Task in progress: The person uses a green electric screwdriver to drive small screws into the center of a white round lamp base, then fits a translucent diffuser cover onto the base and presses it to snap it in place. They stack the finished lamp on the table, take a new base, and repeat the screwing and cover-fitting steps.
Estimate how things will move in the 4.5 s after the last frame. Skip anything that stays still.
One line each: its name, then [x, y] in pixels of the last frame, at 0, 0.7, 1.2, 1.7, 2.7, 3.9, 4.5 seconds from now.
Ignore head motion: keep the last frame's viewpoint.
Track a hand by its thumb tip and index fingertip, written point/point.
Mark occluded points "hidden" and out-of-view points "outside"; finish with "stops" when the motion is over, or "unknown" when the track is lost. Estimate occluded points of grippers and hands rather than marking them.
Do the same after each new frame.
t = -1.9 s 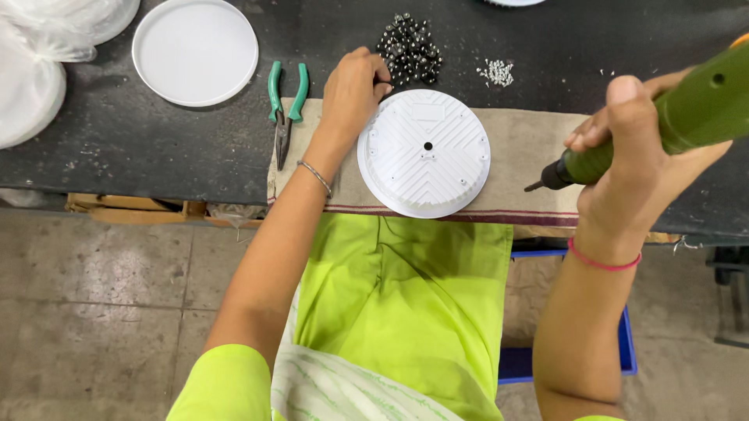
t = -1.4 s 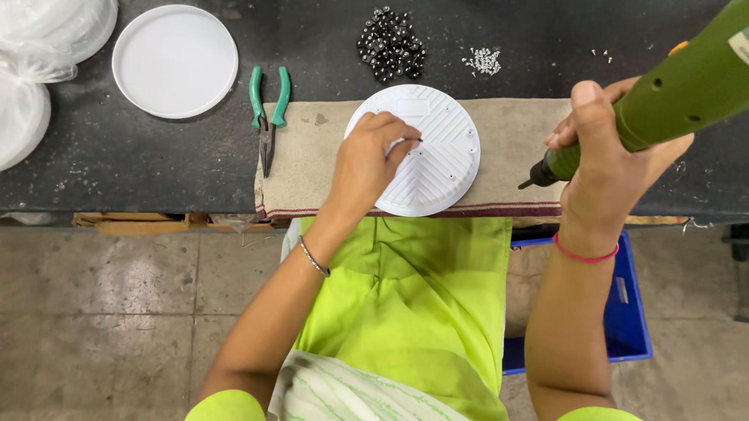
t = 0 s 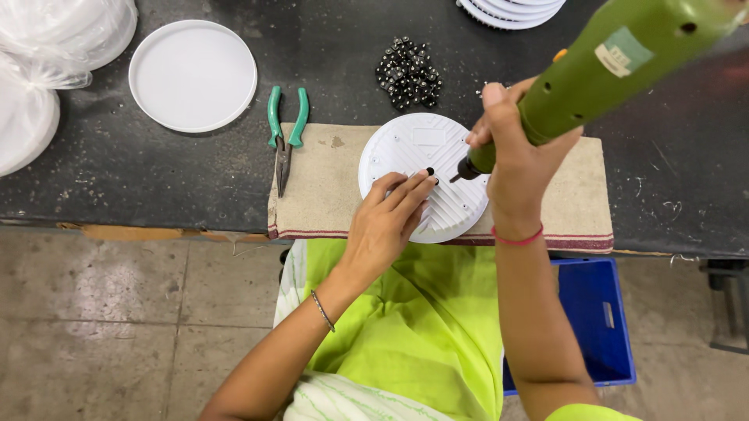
green electric screwdriver: [585, 80] [580, 92] [564, 91] [553, 83] [574, 84] [557, 93] [553, 90]
small black plastic clamp: [434, 181] [431, 180] [430, 179] [431, 175] [431, 172] [411, 146] [390, 160]
left hand: [422, 206]/[431, 178] [416, 208]/[429, 181] [414, 207]/[427, 178] [415, 199]/[427, 171] [422, 179]/[429, 165] [404, 148]/[403, 142] [390, 167]/[388, 151]
right hand: [495, 90]/[533, 59] [498, 84]/[507, 106] [473, 93]/[486, 110] [465, 89]/[485, 89] [489, 87]/[506, 87] [472, 97]/[481, 116] [464, 95]/[475, 111]

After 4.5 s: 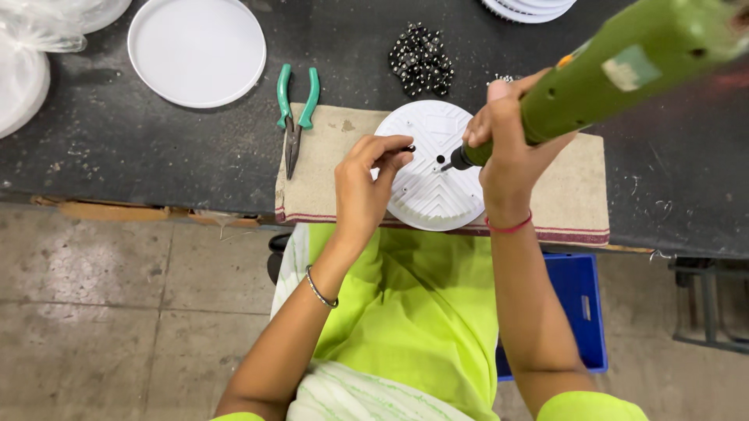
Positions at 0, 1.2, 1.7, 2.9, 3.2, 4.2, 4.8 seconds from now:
green electric screwdriver: [585, 84] [614, 98] [662, 137] [595, 101] [591, 102] [564, 96] [551, 82]
small black plastic clamp: [408, 149] [441, 166] [446, 172] stops
left hand: [408, 155]/[407, 139] [431, 170]/[436, 161] [428, 178]/[444, 165] [421, 203]/[443, 168] stops
right hand: [495, 85]/[505, 101] [537, 87]/[545, 99] [588, 119]/[611, 117] [513, 93]/[521, 114] [510, 93]/[517, 113] [483, 99]/[494, 116] [479, 90]/[499, 89]

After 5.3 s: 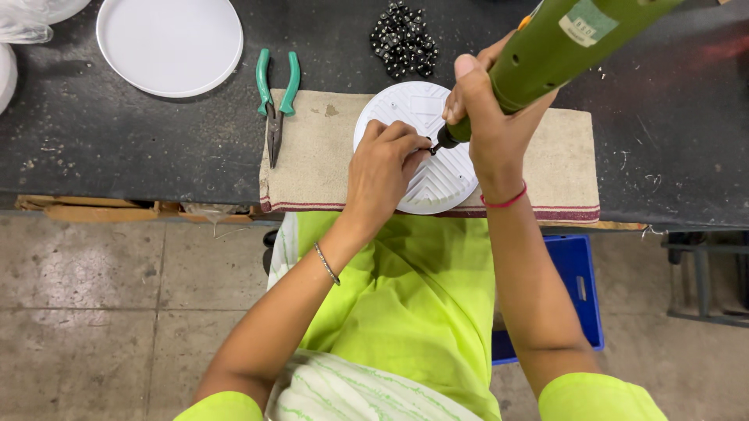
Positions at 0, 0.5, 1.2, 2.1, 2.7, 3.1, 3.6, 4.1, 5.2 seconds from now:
green electric screwdriver: [541, 56] [543, 50] [552, 52] [566, 42] [552, 57] [551, 57] [562, 39] [578, 50] [578, 56]
left hand: [425, 156]/[427, 143] [425, 155]/[429, 140] [419, 172]/[426, 143] [422, 155]/[426, 140] [418, 155]/[423, 139] [422, 154]/[425, 140] [424, 155]/[420, 135] [433, 166]/[395, 107] [436, 167]/[386, 102]
right hand: [466, 62]/[486, 68] [468, 58]/[486, 66] [467, 59]/[481, 77] [485, 45]/[500, 57] [480, 49]/[504, 39] [475, 58]/[488, 75] [475, 50]/[492, 62] [489, 51]/[501, 71] [485, 58]/[495, 81]

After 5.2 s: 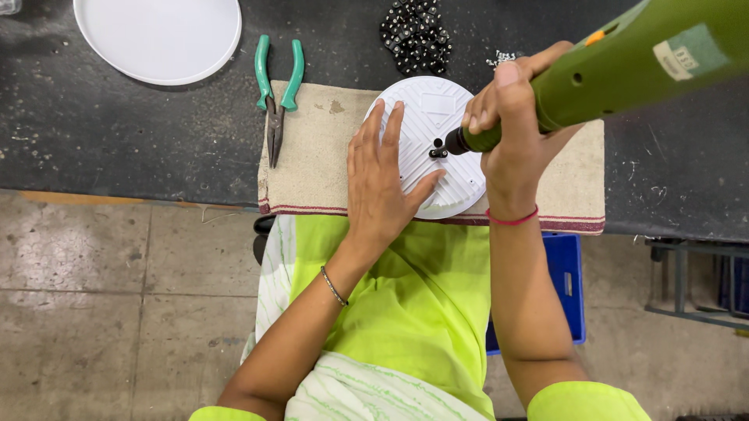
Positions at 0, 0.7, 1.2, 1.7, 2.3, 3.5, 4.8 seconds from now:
green electric screwdriver: [609, 72] [610, 61] [603, 64] [596, 62] [607, 25] outside [686, 27]
right hand: [507, 67]/[515, 91] [507, 58]/[518, 78] [508, 63]/[520, 84] [503, 62]/[514, 82] [559, 58]/[525, 50] outside outside

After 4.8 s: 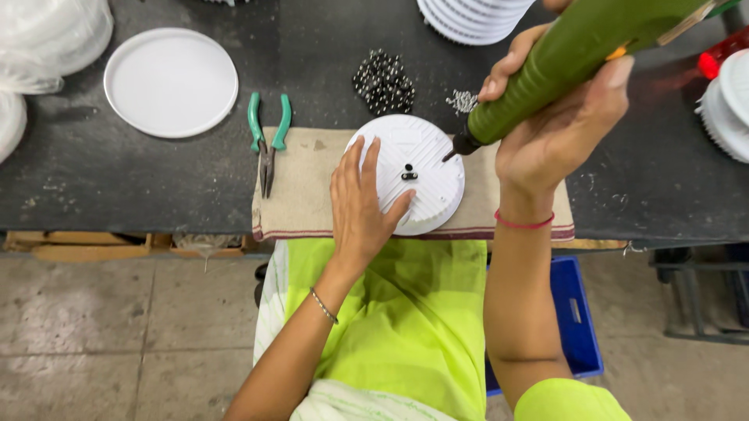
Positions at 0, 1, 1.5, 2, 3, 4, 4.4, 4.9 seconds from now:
green electric screwdriver: [568, 56] [561, 75] [539, 87] [525, 91] [522, 89] [514, 91] [527, 84] [565, 94]
left hand: [410, 194]/[371, 140] [412, 197]/[374, 142] [430, 209]/[376, 141] [428, 212]/[378, 142] [429, 209]/[379, 141] [431, 211]/[380, 142] [430, 209]/[382, 141] [410, 192]/[400, 167]
right hand: [623, 79]/[550, 37] [631, 103]/[524, 73] [480, 73]/[485, 81] [463, 91]/[474, 97] [461, 85]/[470, 96] [450, 92]/[463, 98] [462, 83]/[472, 87] [515, 75]/[518, 89]

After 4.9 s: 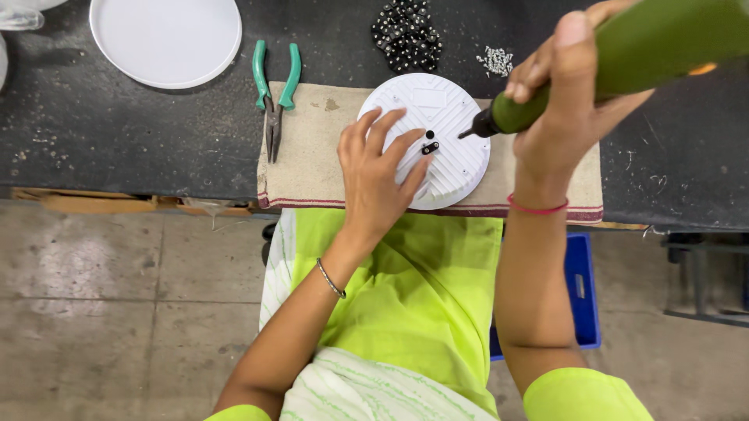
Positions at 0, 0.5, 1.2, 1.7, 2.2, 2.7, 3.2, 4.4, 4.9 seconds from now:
green electric screwdriver: [632, 53] [681, 102] [671, 98] [658, 100] [656, 98] [658, 104] [656, 109] [611, 64] [583, 56]
small black plastic clamp: [429, 147] [424, 143] [397, 108] [400, 116] [413, 125] [419, 130] [429, 137] [432, 147] [432, 147]
left hand: [427, 161]/[418, 133] [420, 151]/[422, 138] [381, 112]/[394, 103] [392, 124]/[390, 106] [400, 130]/[405, 116] [403, 134]/[410, 122] [415, 144]/[421, 131] [411, 169]/[427, 144] [420, 169]/[429, 142]
right hand: [573, 26]/[572, 44] [624, 73]/[631, 84] [605, 79]/[611, 95] [590, 81]/[599, 99] [587, 82]/[594, 106] [586, 85]/[594, 109] [584, 90]/[592, 107] [539, 50]/[548, 59] [611, 84]/[533, 56]

